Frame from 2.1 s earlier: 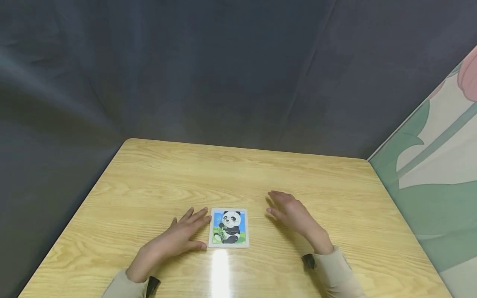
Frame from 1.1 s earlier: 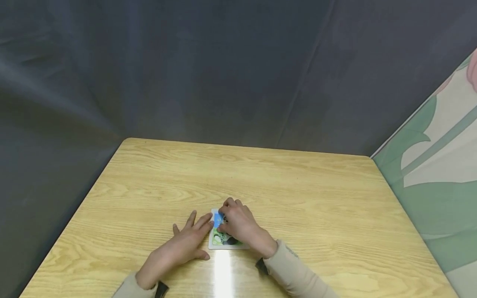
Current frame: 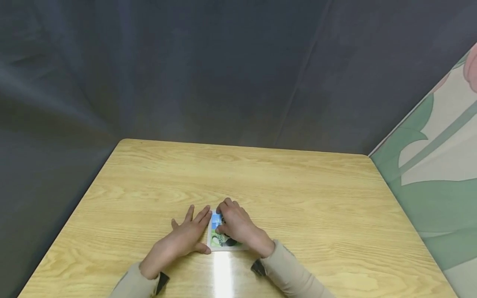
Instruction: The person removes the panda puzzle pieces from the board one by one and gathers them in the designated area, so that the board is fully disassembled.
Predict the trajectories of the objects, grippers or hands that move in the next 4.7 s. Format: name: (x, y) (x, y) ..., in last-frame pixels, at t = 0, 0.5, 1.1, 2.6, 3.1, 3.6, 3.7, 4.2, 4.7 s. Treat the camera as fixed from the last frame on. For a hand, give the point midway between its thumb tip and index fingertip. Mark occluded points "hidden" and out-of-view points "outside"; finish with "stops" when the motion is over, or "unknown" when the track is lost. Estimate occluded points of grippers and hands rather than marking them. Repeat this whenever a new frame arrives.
blue sky puzzle piece: (216, 219) (216, 218) (214, 221) (237, 208) (256, 202) stops
right hand: (222, 222) (220, 222) (218, 222) (243, 210) (264, 206) stops

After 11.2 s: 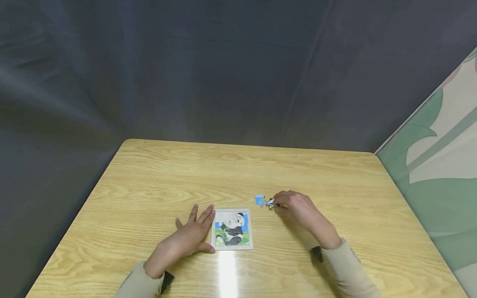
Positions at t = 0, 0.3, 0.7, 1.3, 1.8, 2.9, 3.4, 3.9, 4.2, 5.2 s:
panda face puzzle piece: (271, 203) (276, 202) (278, 200) (278, 198) (280, 198) hidden (283, 198) stops
right hand: (280, 209) (284, 208) (286, 206) (286, 203) (288, 202) (273, 206) (260, 215) (257, 215) stops

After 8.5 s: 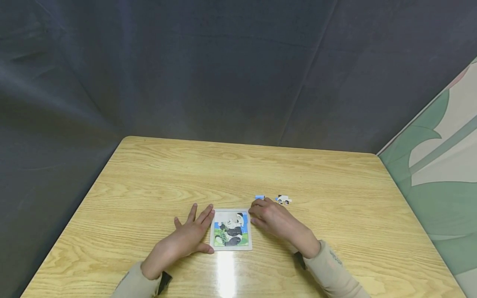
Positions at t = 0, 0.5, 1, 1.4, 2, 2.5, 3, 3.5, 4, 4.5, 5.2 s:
right hand: (255, 217) (255, 217) (255, 217) (255, 217) (255, 217) (255, 217) (249, 219) (248, 222) (247, 222) stops

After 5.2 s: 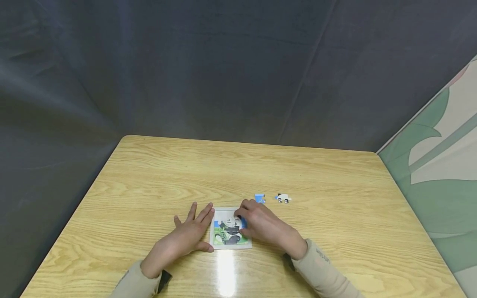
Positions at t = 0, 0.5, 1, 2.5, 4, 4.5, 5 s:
panda ear and sky puzzle piece: (241, 221) (275, 203) (290, 200) (287, 201) (287, 201) (294, 201) (310, 200)
right hand: (243, 223) (277, 206) (292, 202) (290, 204) (289, 203) (296, 203) (313, 203)

